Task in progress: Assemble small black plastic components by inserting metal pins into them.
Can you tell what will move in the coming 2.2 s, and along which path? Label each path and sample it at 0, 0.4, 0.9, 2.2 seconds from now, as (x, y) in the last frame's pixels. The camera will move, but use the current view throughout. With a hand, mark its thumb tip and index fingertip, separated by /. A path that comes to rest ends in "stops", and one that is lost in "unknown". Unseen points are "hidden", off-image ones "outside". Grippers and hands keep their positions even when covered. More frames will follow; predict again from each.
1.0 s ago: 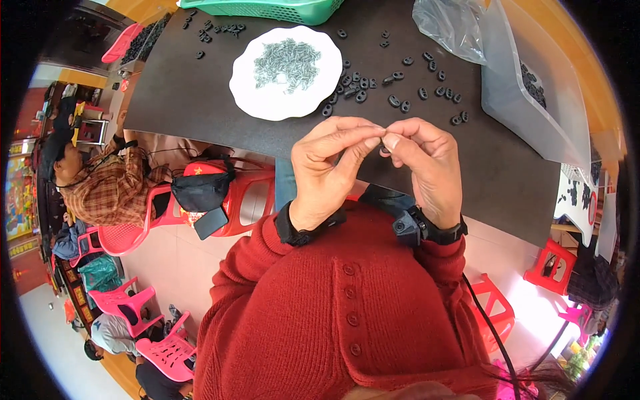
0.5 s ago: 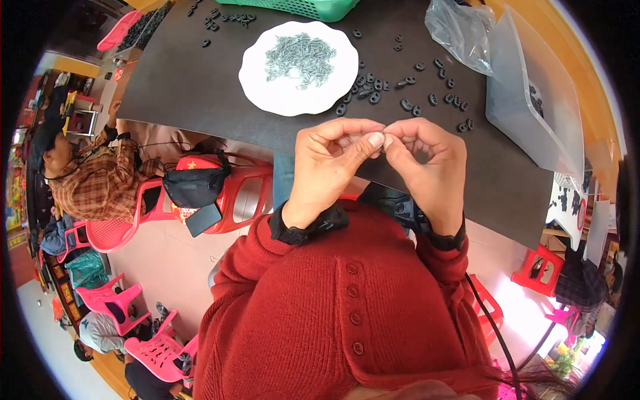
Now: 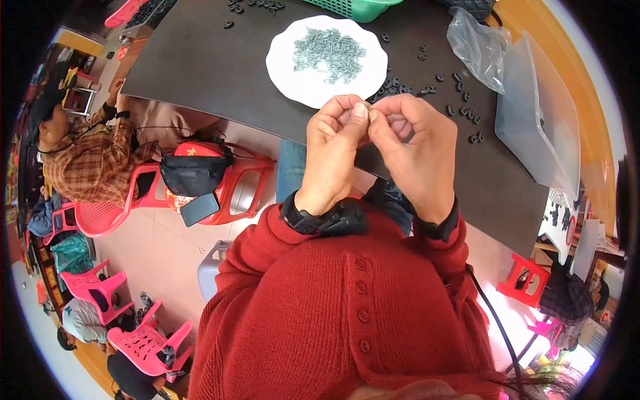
small metal pin: (368, 107) (359, 118) (368, 124) (300, 92)
left hand: (363, 118)/(365, 117) (341, 120)/(350, 123) (361, 134)/(354, 160) (293, 85)/(307, 118)
right hand: (375, 127)/(376, 123) (366, 128)/(364, 129) (379, 141)/(381, 139) (310, 107)/(314, 108)

